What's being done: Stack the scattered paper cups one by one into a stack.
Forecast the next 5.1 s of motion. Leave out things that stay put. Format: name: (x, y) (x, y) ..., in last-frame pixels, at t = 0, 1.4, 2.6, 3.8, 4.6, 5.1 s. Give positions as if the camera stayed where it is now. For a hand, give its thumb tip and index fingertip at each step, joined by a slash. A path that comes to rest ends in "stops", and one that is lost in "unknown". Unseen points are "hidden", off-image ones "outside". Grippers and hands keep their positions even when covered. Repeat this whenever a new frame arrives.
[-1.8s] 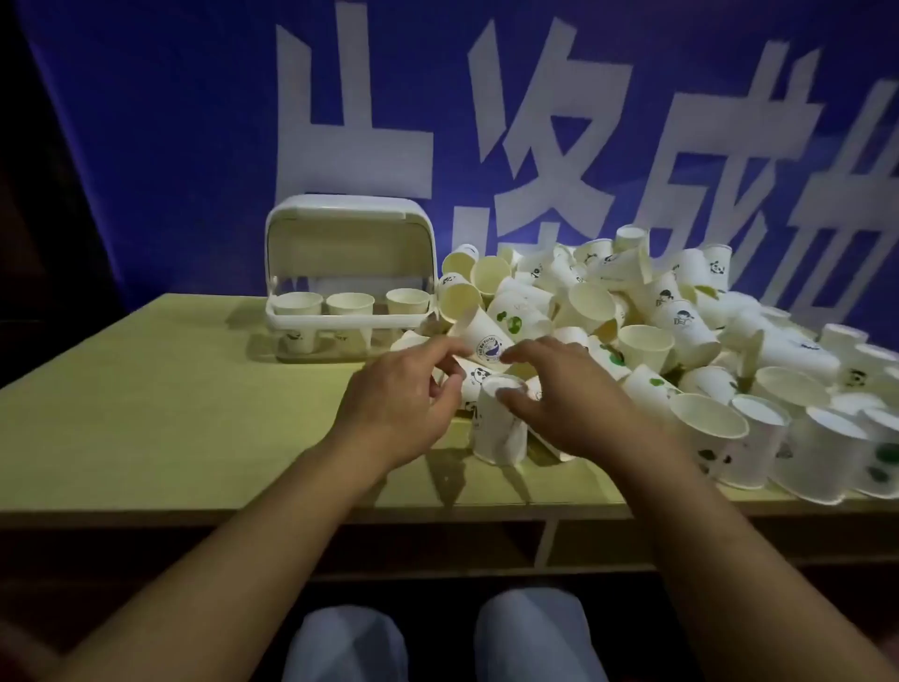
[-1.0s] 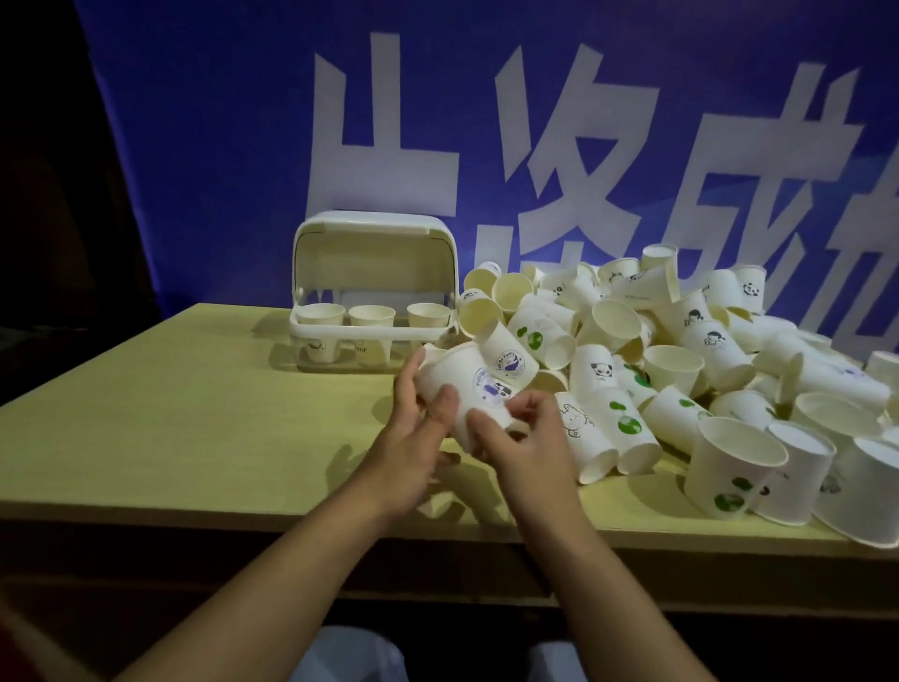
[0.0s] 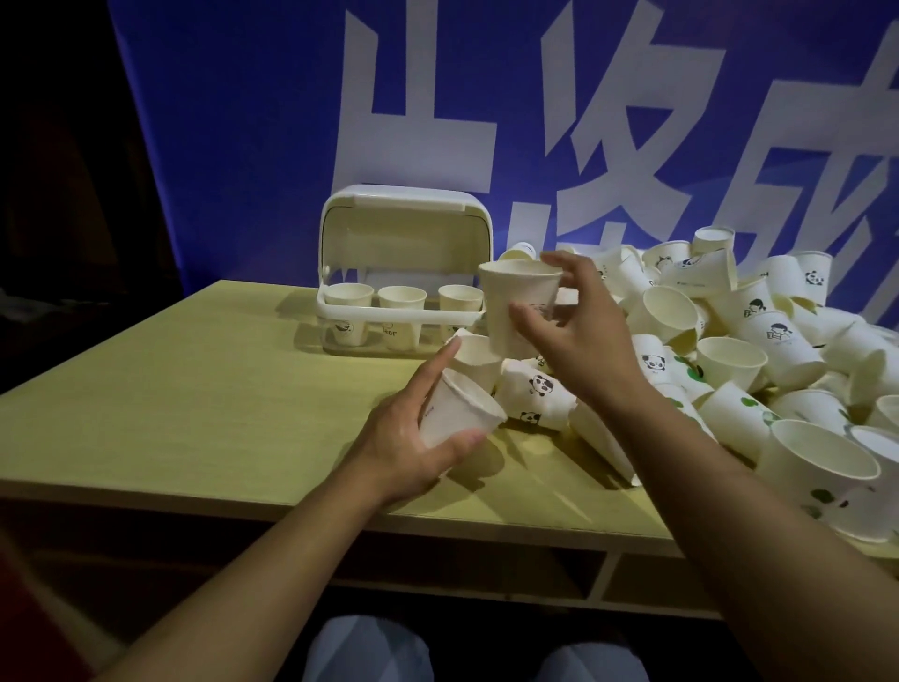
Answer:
paper cup with blue whale logo: (455, 415) (461, 416) (463, 427) (395, 385) (406, 388) (404, 396)
paper cup with panda print: (534, 395) (531, 326) hidden hidden hidden hidden
paper cup with Hi cartoon: (604, 440) (604, 440) (556, 355) hidden hidden hidden
left hand: (487, 435)/(457, 332) (483, 438)/(470, 348) (486, 455)/(476, 353) (431, 377)/(365, 307) (440, 391)/(378, 315) (439, 384)/(378, 314)
right hand: (513, 303)/(544, 252) (521, 348)/(556, 268) (536, 338)/(574, 283) (471, 354)/(505, 313) (468, 334)/(448, 309) (455, 368)/(461, 322)

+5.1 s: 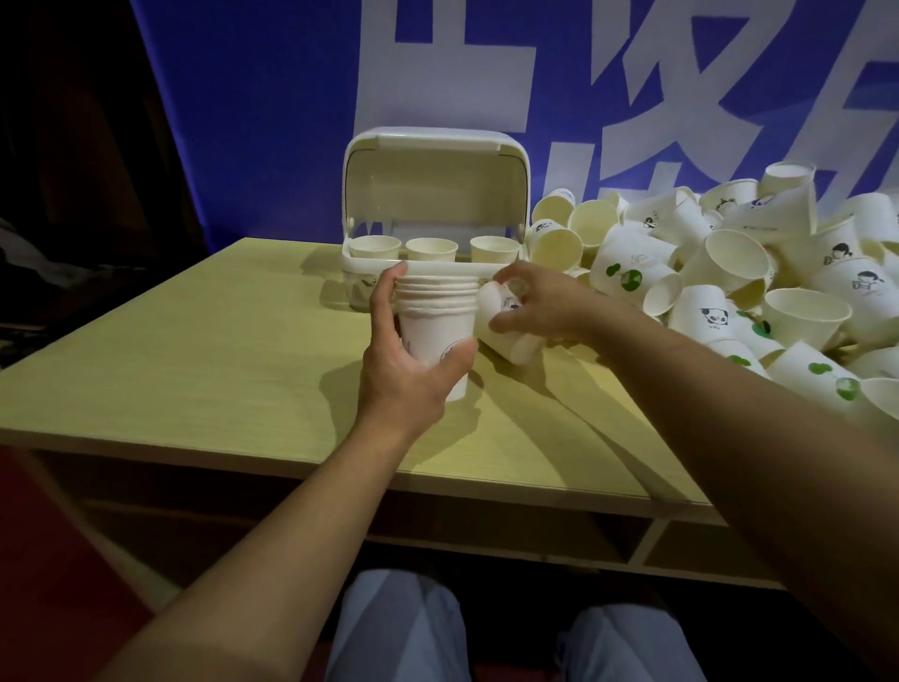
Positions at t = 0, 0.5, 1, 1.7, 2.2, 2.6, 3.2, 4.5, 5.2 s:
paper cup with blue whale logo: (438, 352) (628, 421) (754, 451) (754, 450) (725, 435) (666, 388) (712, 427) (539, 342) (548, 349)
paper cup with round blue logo: (508, 321) (671, 290) hidden hidden hidden hidden hidden hidden hidden
paper cup with green leaf print: (878, 415) (878, 415) (878, 415) outside hidden hidden hidden hidden hidden
paper cup with green globe print: (737, 364) (737, 364) (737, 364) (737, 364) (737, 364) (729, 380) (875, 302) hidden hidden
paper cup with green globe print: (629, 273) (629, 273) (629, 273) (629, 273) (629, 273) (629, 273) (629, 273) (613, 256) (572, 258)
left hand: (475, 339)/(407, 261) (682, 427)/(626, 289) (810, 464)/(775, 338) (810, 477)/(788, 334) (787, 436)/(729, 296) (718, 378)/(650, 281) (773, 417)/(730, 302) (573, 328)/(554, 244) (585, 329)/(544, 233)
right hand: (489, 324)/(494, 275) (669, 309)/(730, 234) outside outside (835, 386)/(831, 351) (705, 387)/(743, 342) (852, 326)/outside (596, 273)/(613, 230) (608, 264)/(603, 236)

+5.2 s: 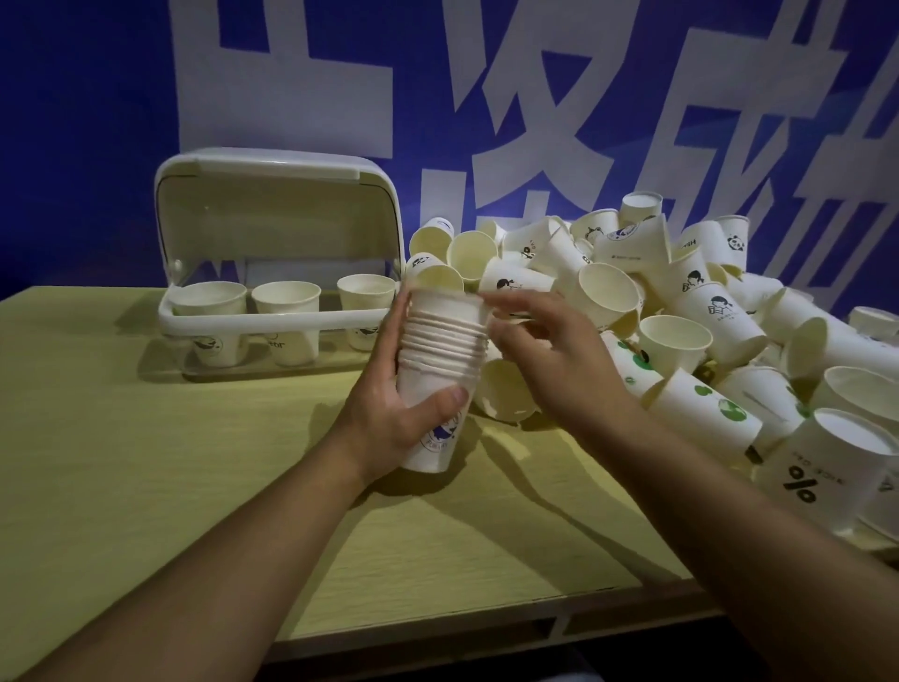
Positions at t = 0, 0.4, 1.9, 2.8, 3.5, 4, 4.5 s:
paper cup with blue whale logo: (431, 422) (442, 437) (441, 441) (400, 412) (437, 441) (398, 408) (362, 390)
paper cup with panda face: hidden (570, 368) (477, 303) hidden hidden hidden hidden
paper cup with green print: (503, 389) (503, 389) (503, 389) (487, 394) (535, 275) hidden hidden
paper cup with girl cartoon: (459, 359) (459, 359) (459, 359) (459, 359) (459, 359) (459, 359) (438, 361)
left hand: (471, 396)/(414, 279) (481, 413)/(444, 297) (480, 420)/(433, 291) (432, 377)/(374, 270) (476, 423)/(441, 293) (442, 376)/(374, 266) (395, 346)/(312, 265)
right hand: (488, 315)/(479, 282) (555, 363)/(566, 324) (516, 324)/(518, 273) (488, 418)/(477, 359) (554, 238)/(572, 207) (453, 296)/(441, 266) (434, 375)/(407, 321)

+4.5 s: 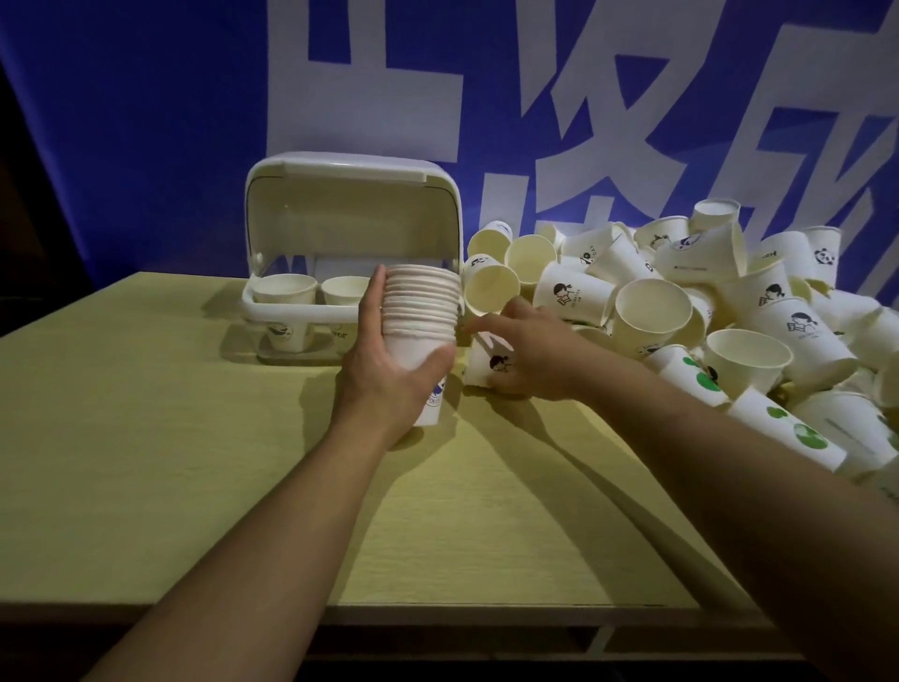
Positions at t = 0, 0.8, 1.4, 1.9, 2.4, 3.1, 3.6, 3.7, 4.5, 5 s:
paper cup with blue whale logo: (417, 382) (632, 518) (826, 634) outside outside (637, 453) (626, 476) (627, 479) (553, 419) (564, 420)
paper cup with girl cartoon: (490, 361) (828, 313) hidden hidden hidden hidden hidden hidden hidden hidden
paper cup with green leaf print: (784, 433) (784, 433) (784, 433) (784, 433) (776, 434) (766, 434) (800, 361) (806, 320) hidden hidden
left hand: (451, 343)/(379, 261) (694, 529)/(686, 337) outside/(882, 387) outside outside (710, 435)/(687, 277) (713, 448)/(696, 302) (715, 454)/(701, 307) (606, 357)/(564, 257) (615, 362)/(575, 258)
right hand: (485, 375)/(462, 320) (819, 289)/outside outside outside outside (768, 421)/(762, 354) (797, 367)/(854, 300) (805, 324)/(889, 259) (633, 344)/(679, 271) (614, 354)/(641, 281)

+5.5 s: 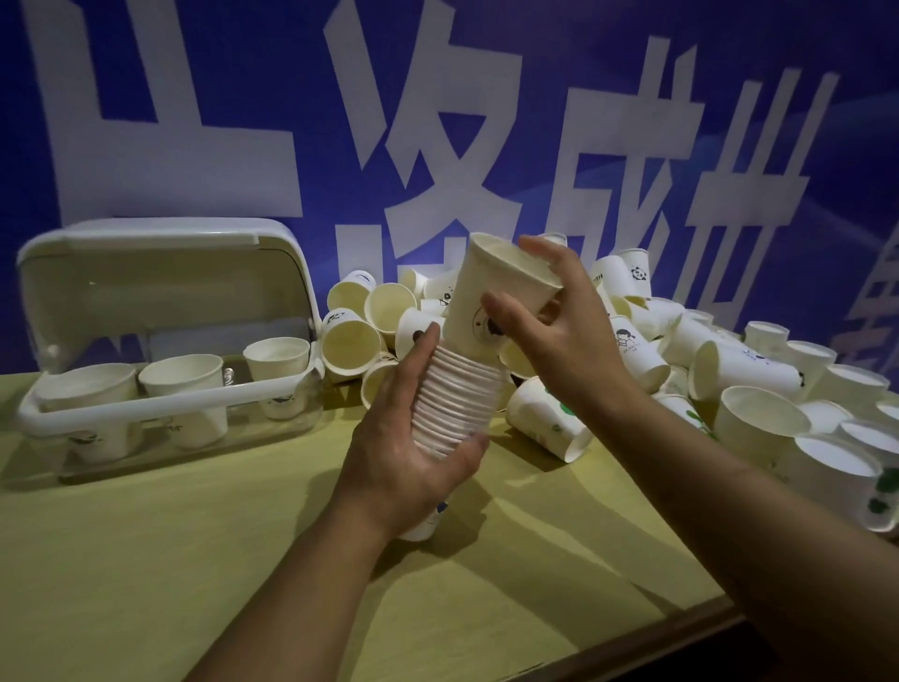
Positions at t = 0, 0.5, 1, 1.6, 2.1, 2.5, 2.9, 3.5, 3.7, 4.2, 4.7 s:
paper cup with blue whale logo: (424, 499) (425, 505) (421, 496) (441, 519) (350, 466) (313, 479) (322, 497) (311, 494) (311, 492) (309, 494) (319, 506)
paper cup with green leaf print: (549, 419) (549, 419) (521, 432) (519, 301) hidden hidden hidden hidden hidden hidden hidden
paper cup with girl cartoon: (417, 332) (417, 332) (417, 332) (417, 332) (417, 332) (423, 334) (413, 273) hidden hidden hidden hidden
paper cup with Bear print: hidden hidden hidden hidden hidden hidden (399, 340) (399, 340) (422, 333) (396, 300) (350, 275)
left hand: (490, 440)/(431, 320) (484, 437)/(423, 323) (470, 425)/(402, 320) (501, 454)/(447, 327) (392, 391)/(322, 285) (371, 406)/(300, 307) (388, 432)/(335, 313) (362, 423)/(300, 305) (361, 420)/(298, 307) (362, 423)/(304, 306) (382, 439)/(330, 313)
right hand: (484, 296)/(521, 238) (500, 363)/(489, 325) (514, 449)/(516, 383) (505, 316)/(549, 240) (444, 342)/(433, 290) (418, 356)/(402, 299) (401, 270)/(438, 213) (403, 339)/(398, 304) (429, 359)/(425, 297) (408, 296)/(430, 245) (395, 261)/(428, 211)

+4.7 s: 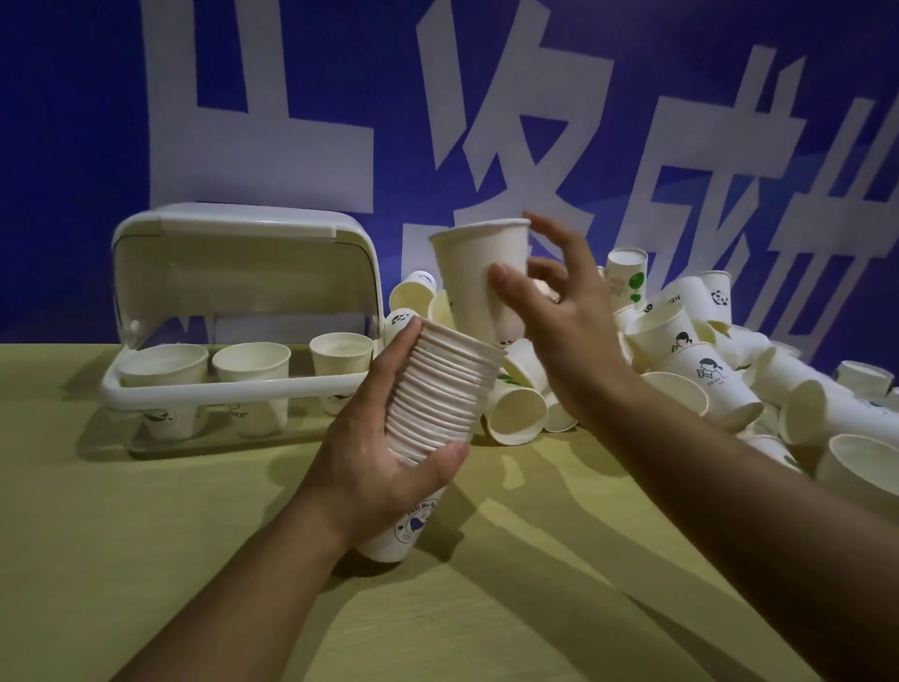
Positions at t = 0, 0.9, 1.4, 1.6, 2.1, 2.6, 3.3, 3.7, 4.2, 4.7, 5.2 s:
paper cup with blue whale logo: (398, 519) (402, 500) (411, 511) (409, 508) (406, 507) (426, 529) (445, 532) (450, 547) (451, 549) (449, 555) (421, 539)
paper cup with round logo: hidden (538, 348) (531, 327) (521, 334) (528, 328) (521, 316) hidden hidden hidden hidden hidden
paper cup with dark emblem: (676, 395) (676, 395) (676, 395) (676, 395) (676, 395) (676, 395) (675, 410) (675, 418) (650, 366) (563, 295) hidden
left hand: (466, 454)/(419, 314) (446, 429)/(385, 309) (458, 445)/(411, 315) (451, 438)/(400, 311) (454, 436)/(404, 311) (494, 478)/(461, 329) (507, 455)/(444, 313) (513, 474)/(455, 324) (518, 483)/(466, 329) (525, 486)/(475, 331) (482, 454)/(411, 320)
right hand: (493, 265)/(528, 214) (511, 368)/(551, 305) (585, 296)/(540, 297) (561, 311)/(524, 293) (512, 354)/(575, 254) (524, 344)/(549, 269) (602, 395)/(639, 329) (649, 423)/(698, 367) (643, 339)/(696, 304) (560, 282)/(589, 235) (500, 364)/(507, 301)

